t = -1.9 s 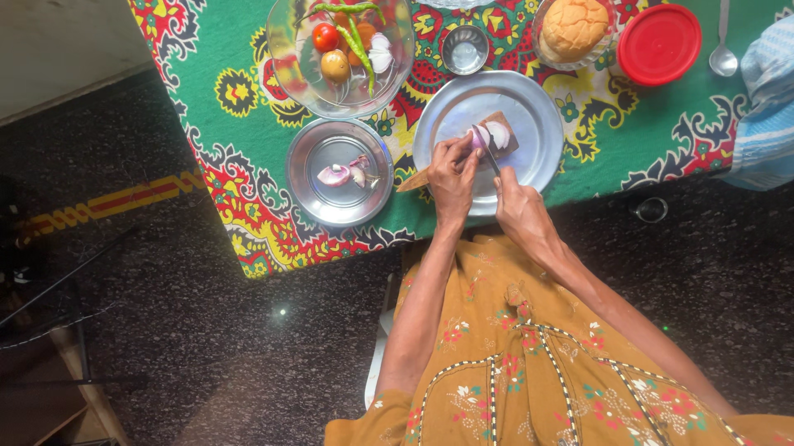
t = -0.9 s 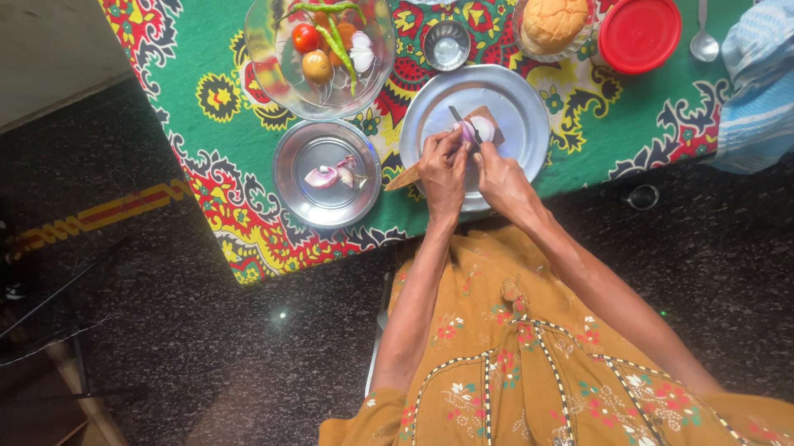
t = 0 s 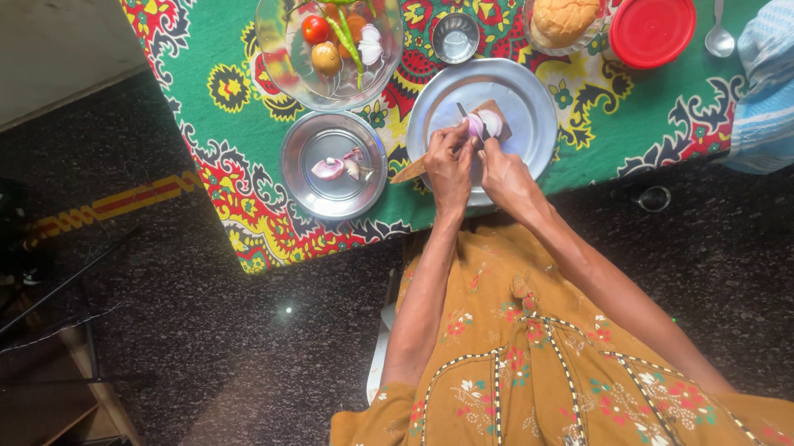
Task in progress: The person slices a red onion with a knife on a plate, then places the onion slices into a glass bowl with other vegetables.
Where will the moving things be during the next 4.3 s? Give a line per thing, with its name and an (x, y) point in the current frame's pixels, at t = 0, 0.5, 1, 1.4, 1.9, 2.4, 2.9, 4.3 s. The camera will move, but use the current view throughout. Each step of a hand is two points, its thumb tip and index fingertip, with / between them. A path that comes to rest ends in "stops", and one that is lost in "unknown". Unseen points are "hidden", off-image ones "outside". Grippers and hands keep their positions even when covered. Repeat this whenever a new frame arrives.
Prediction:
small kitchen knife: (478, 139) (497, 168) (508, 164) (495, 157) (490, 149) (495, 151) (489, 145) (492, 175)
right hand: (482, 155)/(489, 153) (501, 186)/(511, 189) (514, 178)/(522, 183) (495, 169)/(505, 171) (493, 163)/(503, 164) (497, 165)/(506, 165) (491, 158)/(501, 158) (495, 189)/(504, 189)

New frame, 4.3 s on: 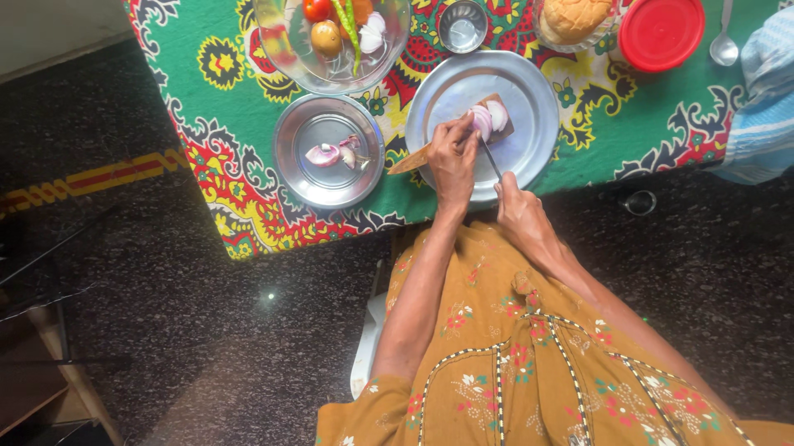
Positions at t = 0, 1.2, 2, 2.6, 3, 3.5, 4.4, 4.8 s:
small kitchen knife: (496, 172) (573, 90) (547, 82) (509, 81) (506, 81) (518, 90) (492, 109) (505, 86)
peeled red onion: (485, 119) (522, 122) (522, 122) (481, 129) (484, 130) (500, 134) (482, 148) (463, 154)
flat wooden spatula: (453, 139) (495, 133) (480, 153) (470, 155) stops
left hand: (475, 134)/(470, 111) (476, 156)/(473, 118) (466, 175)/(457, 143) (495, 156)/(448, 125) (498, 150)/(450, 123) (509, 160)/(478, 119) (482, 169)/(468, 130) (478, 175)/(452, 136)
right hand: (498, 187)/(507, 187) (565, 109)/(556, 110) (546, 96)/(539, 102) (503, 124)/(511, 94) (490, 125)/(506, 99) (509, 132)/(521, 110) (494, 146)/(497, 121) (500, 130)/(506, 108)

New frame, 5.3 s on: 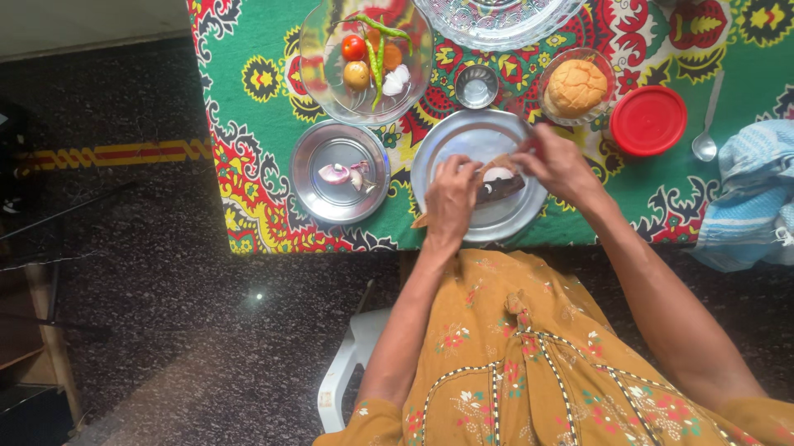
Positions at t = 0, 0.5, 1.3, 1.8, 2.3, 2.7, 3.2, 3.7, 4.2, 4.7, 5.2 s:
small kitchen knife: (535, 140) (536, 182) (524, 174) (511, 195) (508, 193) (503, 191) (499, 188) (496, 186) (504, 191) (517, 189) (511, 191)
peeled red onion: (483, 181) (492, 178) (485, 177) (484, 175) (483, 174) (480, 172) (478, 171) (478, 173) (487, 169) (496, 165) (486, 171)
left hand: (477, 176)/(480, 162) (492, 186)/(491, 165) (488, 180)/(479, 168) (490, 180)/(477, 170) (488, 179)/(476, 175) (482, 174)/(475, 174) (479, 173)/(473, 173) (486, 186)/(472, 172) (489, 171)/(480, 171) stops
right hand: (517, 165)/(518, 153) (534, 197)/(527, 199) (524, 190)/(516, 187) (515, 214)/(512, 194) (519, 211)/(511, 190) (520, 215)/(511, 196) (508, 208)/(505, 193) (508, 205)/(504, 189) (513, 210)/(509, 196) (521, 207)/(522, 195) (518, 207)/(519, 203)

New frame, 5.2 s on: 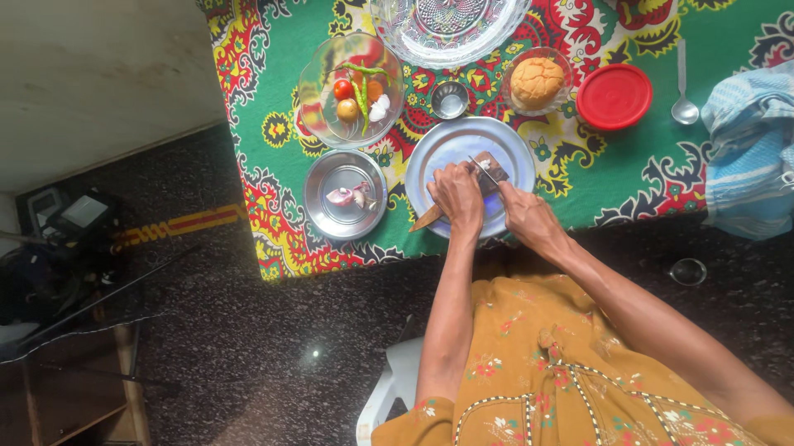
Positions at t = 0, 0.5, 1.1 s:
small kitchen knife: (494, 182) (510, 192) (495, 183)
right hand: (503, 196)/(505, 192) (525, 211)/(518, 202) (509, 197)/(506, 193)

